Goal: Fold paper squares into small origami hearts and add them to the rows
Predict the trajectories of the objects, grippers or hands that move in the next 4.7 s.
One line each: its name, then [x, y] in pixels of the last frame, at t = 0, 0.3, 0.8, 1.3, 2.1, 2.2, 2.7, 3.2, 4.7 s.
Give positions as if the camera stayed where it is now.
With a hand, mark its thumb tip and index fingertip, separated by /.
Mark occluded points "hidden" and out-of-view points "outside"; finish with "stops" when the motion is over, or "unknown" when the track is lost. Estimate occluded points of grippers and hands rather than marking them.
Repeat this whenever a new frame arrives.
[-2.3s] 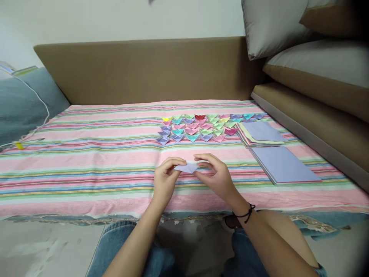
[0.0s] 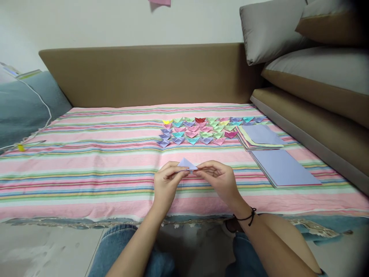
folded lavender origami paper: [187, 165] [189, 168] [189, 167] [191, 166] [189, 175] stops
right hand: [197, 173]/[198, 168] [197, 173]/[198, 174] [198, 171]/[198, 171] [197, 172]/[197, 171] [195, 173]/[194, 169] [195, 173]/[193, 170] [194, 171]/[196, 166] [191, 173]/[193, 176] [197, 169]/[193, 178]

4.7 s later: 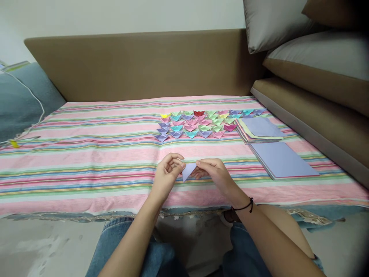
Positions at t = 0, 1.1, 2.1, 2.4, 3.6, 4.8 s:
folded lavender origami paper: [189, 170] [189, 162] [189, 176] [189, 168] [200, 178] [188, 177]
left hand: [188, 164]/[184, 161] [193, 167]/[185, 159] [192, 169]/[190, 169] [187, 163]/[185, 168] [202, 179]/[198, 176] [186, 164]/[187, 171]
right hand: [195, 162]/[191, 171] [194, 163]/[193, 169] [190, 172]/[193, 177] [187, 169]/[191, 175] [196, 163]/[208, 176] [190, 174]/[201, 183]

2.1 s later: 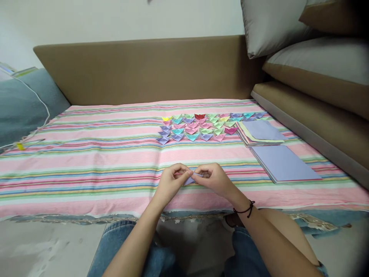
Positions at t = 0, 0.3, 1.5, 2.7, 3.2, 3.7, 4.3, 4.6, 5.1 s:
folded lavender origami paper: [190, 179] [191, 171] [201, 182] [189, 180] [190, 165] [191, 165] [193, 164] [195, 167] [193, 170]
left hand: [193, 172]/[191, 172] [188, 166]/[187, 171] [203, 182]/[199, 179] [187, 167]/[188, 174] [190, 166]/[188, 170] [190, 166]/[186, 165] [196, 171]/[192, 165] [193, 168]/[192, 161] [190, 172]/[194, 164]
right hand: [191, 175]/[194, 180] [188, 172]/[192, 178] [198, 166]/[209, 179] [191, 177]/[202, 186] [193, 172]/[193, 175] [197, 164]/[191, 165] [196, 167]/[193, 160] [198, 167]/[193, 160] [196, 168]/[191, 167]

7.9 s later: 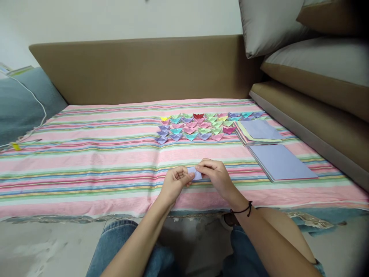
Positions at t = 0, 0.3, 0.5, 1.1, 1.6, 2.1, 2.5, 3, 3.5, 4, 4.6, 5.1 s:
folded lavender origami paper: [195, 174] [190, 166] [190, 171] [191, 172] [193, 172] [194, 176] [192, 168] [189, 170] [189, 171] [190, 171] [192, 172] [192, 174]
left hand: [199, 174]/[192, 179] [192, 168]/[189, 172] [193, 169]/[192, 169] [190, 167]/[189, 171] [187, 170]/[190, 173] [188, 178]/[192, 183] [190, 169]/[189, 167] [190, 171]/[190, 170] [189, 172]/[191, 170] [193, 173]/[193, 168] [185, 173]/[191, 162] [190, 175]/[193, 170]
right hand: [194, 166]/[197, 174] [191, 169]/[192, 169] [190, 171]/[192, 173] [186, 178]/[193, 177] [199, 169]/[194, 171] [199, 172]/[194, 173] [189, 173]/[190, 172] [193, 169]/[191, 171] [194, 170]/[191, 172] [195, 170]/[192, 171] [199, 169]/[194, 166] [197, 174]/[194, 170]

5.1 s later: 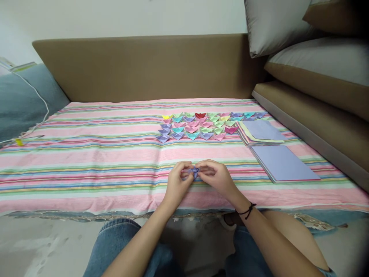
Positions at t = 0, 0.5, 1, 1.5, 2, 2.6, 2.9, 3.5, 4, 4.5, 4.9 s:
left hand: [192, 173]/[195, 169] [196, 173]/[192, 163] [196, 173]/[192, 168] [195, 172]/[195, 171] [193, 172]/[194, 169] [191, 169]/[192, 162] [188, 171]/[196, 162] [190, 172]/[198, 165] [194, 170]/[195, 164] [194, 168]/[193, 166] [189, 167]/[191, 162]

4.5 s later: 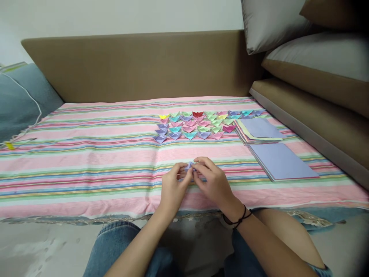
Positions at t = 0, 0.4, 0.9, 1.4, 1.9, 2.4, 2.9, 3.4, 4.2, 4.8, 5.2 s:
folded lavender origami paper: [191, 167] [193, 167] [191, 168] [191, 169] [188, 170] [190, 170] [190, 169] [192, 171] [197, 173] stops
left hand: [192, 170]/[190, 168] [186, 168]/[188, 163] [187, 175]/[183, 164] [189, 174]/[181, 164] [189, 171]/[180, 164] [190, 171]/[179, 163] [191, 173]/[181, 165] [190, 173]/[180, 165] [199, 175]/[200, 169] [194, 179]/[196, 178] [192, 179]/[194, 179]
right hand: [198, 171]/[190, 169] [199, 170]/[192, 168] [194, 172]/[189, 174] [194, 171]/[189, 172] [196, 173]/[191, 174] [192, 174]/[187, 171] [194, 172]/[191, 175] [194, 174]/[189, 175] [200, 173]/[197, 179] [199, 176]/[197, 181] [200, 175]/[200, 182]

